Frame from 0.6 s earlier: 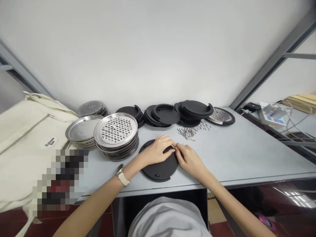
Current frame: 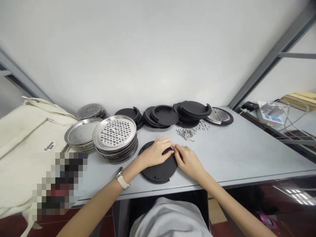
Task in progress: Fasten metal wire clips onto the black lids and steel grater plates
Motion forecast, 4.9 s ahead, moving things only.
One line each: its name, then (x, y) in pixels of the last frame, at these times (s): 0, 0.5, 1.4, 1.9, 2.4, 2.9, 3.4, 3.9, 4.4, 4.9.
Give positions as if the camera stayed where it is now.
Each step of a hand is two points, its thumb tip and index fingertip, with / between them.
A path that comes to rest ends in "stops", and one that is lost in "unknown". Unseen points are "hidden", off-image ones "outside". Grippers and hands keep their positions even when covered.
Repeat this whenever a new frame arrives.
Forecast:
left hand: (173, 151)/(175, 151) (172, 152)/(175, 149) (172, 152)/(178, 140) (172, 152)/(178, 141) stops

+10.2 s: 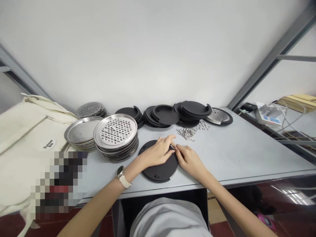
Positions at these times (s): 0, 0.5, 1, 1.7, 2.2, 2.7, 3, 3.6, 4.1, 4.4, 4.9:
small metal wire clip: (174, 145) (173, 145) (174, 146) (174, 146) (174, 146) (175, 146) (175, 146) (179, 141) (174, 145) stops
right hand: (176, 149)/(176, 156) (176, 149)/(177, 156) (177, 149)/(177, 156) (176, 150)/(176, 156) (177, 148)/(179, 157) (178, 147)/(183, 155) (178, 147)/(184, 155) (183, 141)/(187, 150) (177, 147)/(180, 154) (177, 148)/(180, 154) (178, 148)/(183, 155)

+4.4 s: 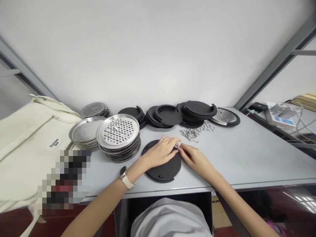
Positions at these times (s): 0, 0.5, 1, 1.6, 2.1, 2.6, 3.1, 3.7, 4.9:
right hand: (179, 149)/(183, 156) (180, 150)/(186, 157) (180, 151)/(179, 155) (180, 151)/(182, 157) (181, 149)/(180, 156) (180, 149)/(176, 151) (180, 150)/(180, 155) (180, 150)/(182, 154) (180, 151)/(183, 155)

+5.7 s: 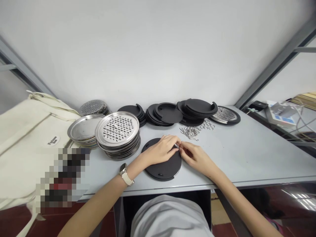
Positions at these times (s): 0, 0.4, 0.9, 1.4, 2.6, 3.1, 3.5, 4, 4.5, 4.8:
right hand: (181, 150)/(182, 154) (180, 147)/(180, 153) (180, 147)/(183, 154) (180, 148)/(182, 154) (180, 147)/(181, 154) (180, 147)/(180, 152) (179, 146)/(176, 148) (179, 146)/(175, 146) (180, 146)/(177, 150) (179, 147)/(180, 153)

